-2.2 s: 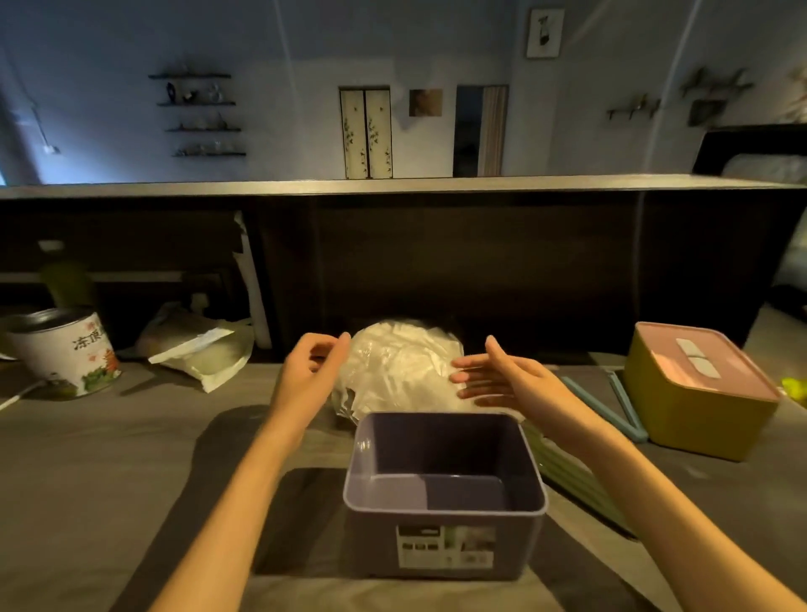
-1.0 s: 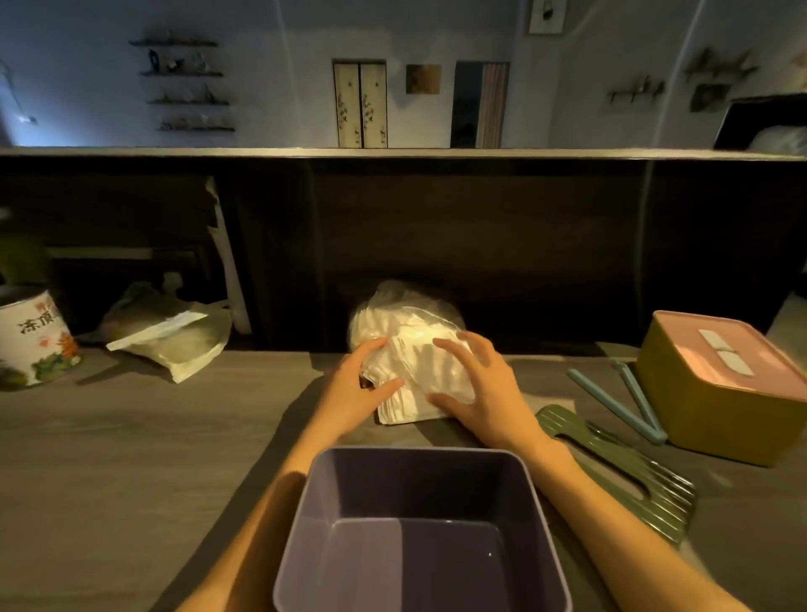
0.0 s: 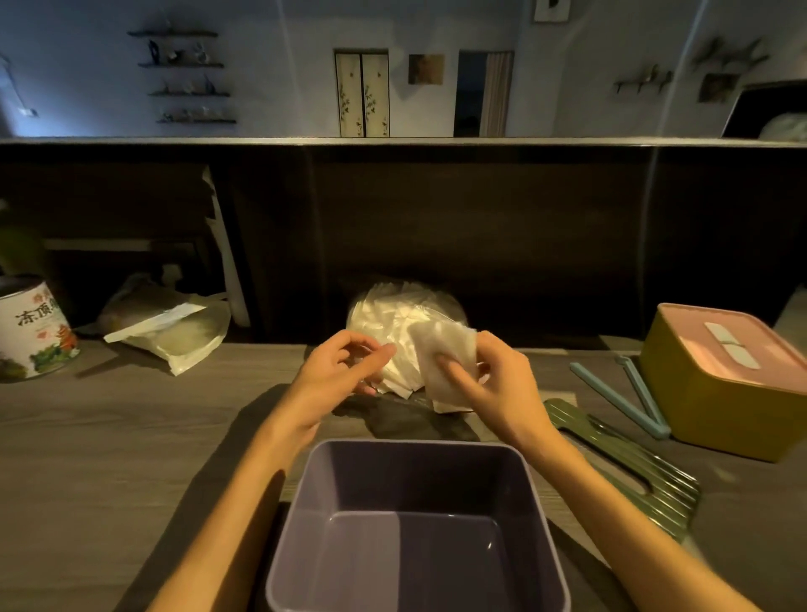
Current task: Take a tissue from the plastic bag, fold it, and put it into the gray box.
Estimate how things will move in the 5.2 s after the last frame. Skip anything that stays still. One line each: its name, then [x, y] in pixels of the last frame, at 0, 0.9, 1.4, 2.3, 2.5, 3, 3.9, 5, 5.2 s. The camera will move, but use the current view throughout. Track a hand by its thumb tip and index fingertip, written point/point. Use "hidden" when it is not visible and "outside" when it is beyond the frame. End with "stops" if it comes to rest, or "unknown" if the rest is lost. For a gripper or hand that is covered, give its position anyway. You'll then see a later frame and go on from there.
white tissue stack: [446, 363] [424, 390] [417, 396] [416, 393] [423, 391] [415, 381] [405, 491] [386, 589] [386, 589]
left hand: [394, 352]/[386, 344] [411, 357]/[413, 356] [397, 339]/[411, 355] [398, 343]/[412, 362] [411, 357]/[418, 368] [416, 381]/[417, 363] [343, 438]/[367, 439] [367, 384]/[389, 400] [382, 355]/[391, 342]
right hand: [439, 361]/[440, 345] [431, 399]/[434, 351] [424, 402]/[428, 348] [420, 396]/[430, 340] [417, 400]/[431, 340] [437, 373]/[435, 365] [406, 456]/[413, 444] [448, 383]/[443, 391] [428, 391]/[425, 356]

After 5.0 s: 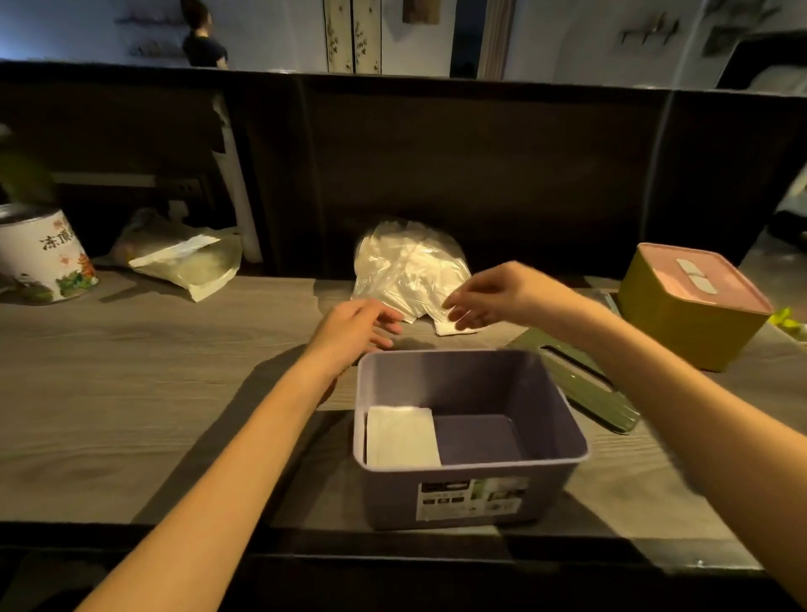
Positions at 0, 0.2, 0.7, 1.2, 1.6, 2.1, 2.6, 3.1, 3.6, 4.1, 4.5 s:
white tissue stack: hidden hidden hidden [444, 295] [437, 290] [453, 265] [437, 303] [382, 286] [374, 287] [371, 288] [411, 310]
white tissue: hidden hidden hidden hidden hidden [460, 319] [454, 318] [448, 318] [452, 328] [467, 301] [462, 278]
clear plastic bag of tissues: [410, 270] [410, 270] [418, 272] [419, 267] [420, 258] [406, 247] [422, 249] stops
left hand: [382, 302]/[400, 317] [391, 281]/[399, 271] [405, 267]/[413, 249] [396, 271]/[402, 256] [407, 277]/[411, 270] [417, 265]/[415, 262] [404, 258]/[460, 281] [356, 243]/[401, 265] [346, 250]/[391, 263] [343, 250]/[386, 262] [394, 256]/[423, 271]
right hand: [452, 300]/[447, 309] [431, 313]/[429, 285] [430, 318]/[456, 267] [464, 299]/[452, 279] [449, 300]/[450, 287] [470, 261]/[468, 251] [453, 274]/[450, 270] [433, 343]/[437, 297] [453, 338]/[442, 315] [462, 313]/[451, 292] [457, 269]/[452, 266]

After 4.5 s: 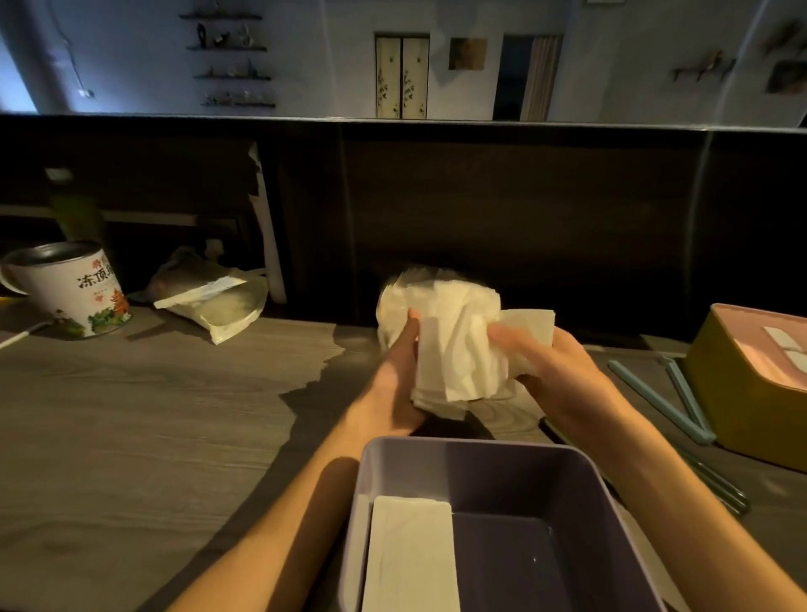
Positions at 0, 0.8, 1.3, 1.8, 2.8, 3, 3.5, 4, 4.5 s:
white tissue stack: [435, 372] [442, 380] [469, 394] [444, 375] [452, 385] [450, 384] [444, 388] stops
left hand: [418, 312]/[451, 327] [429, 315]/[460, 345] [483, 339]/[512, 382] [452, 376]/[443, 347] [433, 335]/[435, 343] [430, 331]/[435, 346] [427, 329]/[434, 353] [445, 408]/[449, 372] [450, 394]/[450, 358]
right hand: [489, 333]/[484, 326] [514, 328]/[494, 323] [475, 361]/[477, 327] [477, 374]/[475, 363] [461, 385]/[471, 330] [459, 385]/[466, 330] [461, 393]/[459, 333] [463, 417]/[460, 355] [467, 417]/[464, 363]

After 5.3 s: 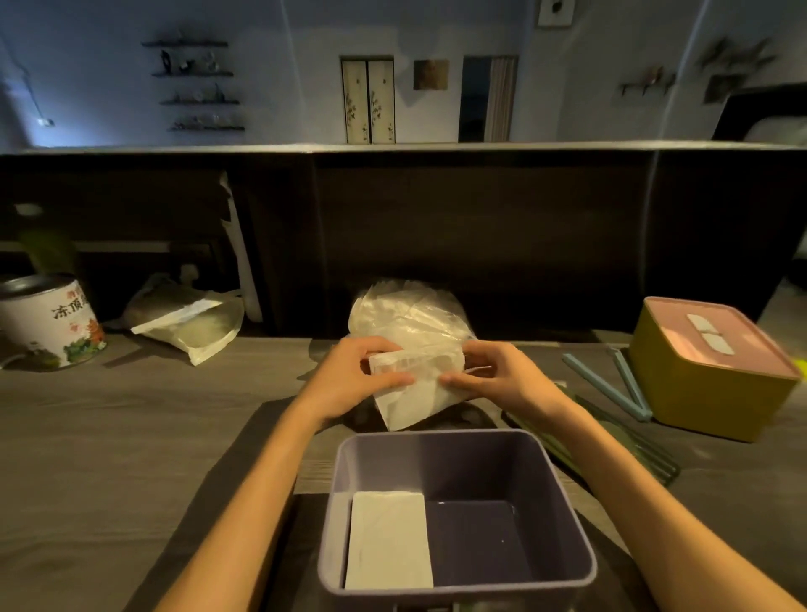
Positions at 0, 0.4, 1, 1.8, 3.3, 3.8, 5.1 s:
white tissue stack: [417, 382] [455, 364] [486, 405] [475, 421] [477, 438] [488, 434] [462, 506]
left hand: [415, 379]/[411, 355] [450, 356]/[432, 332] [482, 322]/[521, 339] [450, 329]/[500, 347] [447, 326]/[514, 364] [490, 448]/[477, 428] [377, 501]/[396, 486]
right hand: [439, 377]/[437, 359] [477, 330]/[469, 308] [476, 312]/[481, 287] [486, 388]/[492, 319] [471, 371]/[486, 340] [473, 382]/[478, 373] [486, 509]/[465, 488]

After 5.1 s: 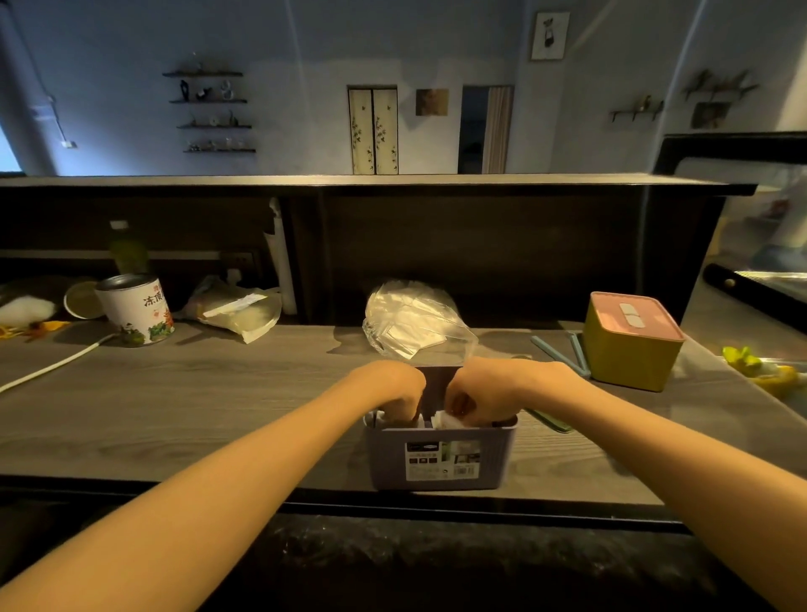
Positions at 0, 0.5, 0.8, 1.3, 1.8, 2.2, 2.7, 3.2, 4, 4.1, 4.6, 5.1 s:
white tissue stack: [448, 420] [465, 429] stops
white tissue stack: hidden hidden hidden [403, 344] [445, 311] [441, 327] [439, 332] [417, 334] [432, 339] [426, 336] [421, 341] [416, 346]
clear plastic bag of tissues: [415, 323] [415, 323] [407, 295] [390, 297] [395, 303] [409, 289] stops
left hand: [392, 413]/[404, 411] [399, 342]/[406, 347] [386, 329]/[378, 307] [366, 318]/[367, 313] [383, 317]/[386, 316] [401, 298]/[439, 316] [419, 313]/[425, 322] [407, 315]/[411, 318] [438, 314]/[443, 326] [435, 319]/[434, 321] [431, 324]/[425, 327] [416, 321]/[427, 326]
right hand: [463, 418]/[450, 412] [441, 355]/[438, 347] [437, 344]/[429, 297] [416, 350]/[385, 322] [430, 320]/[430, 306] [439, 316]/[438, 311] [462, 309]/[456, 316] [469, 286]/[467, 285] [448, 303]/[447, 301] [456, 302]/[452, 298] [473, 297]/[471, 295] [463, 288]/[450, 284]

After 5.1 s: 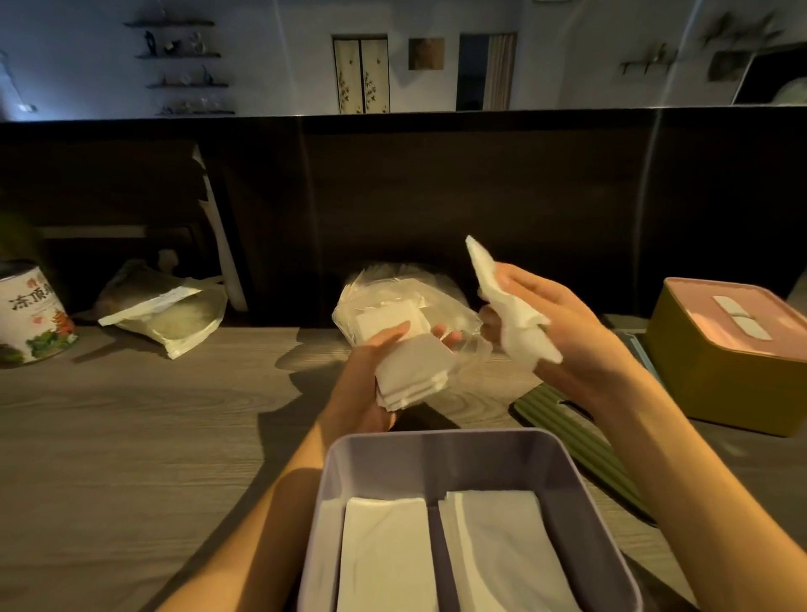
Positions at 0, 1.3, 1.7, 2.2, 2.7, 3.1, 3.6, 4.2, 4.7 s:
white tissue stack: [411, 367] [425, 351] [421, 366] [421, 367] [423, 369] [426, 361] [426, 370] stops
left hand: [411, 330]/[427, 335] [429, 357]/[411, 324] [407, 318]/[401, 326] [406, 320]/[406, 320] [444, 350]/[427, 329] [411, 359]/[408, 326] [399, 336]/[405, 330] [397, 332]/[408, 330] [425, 370]/[412, 344]
right hand: [490, 282]/[467, 277] [450, 341]/[450, 330] [434, 372]/[430, 325] [432, 377]/[427, 329] [431, 376]/[431, 329] [450, 370]/[438, 331] [442, 381]/[433, 332] [439, 384]/[430, 339] [452, 362]/[446, 339]

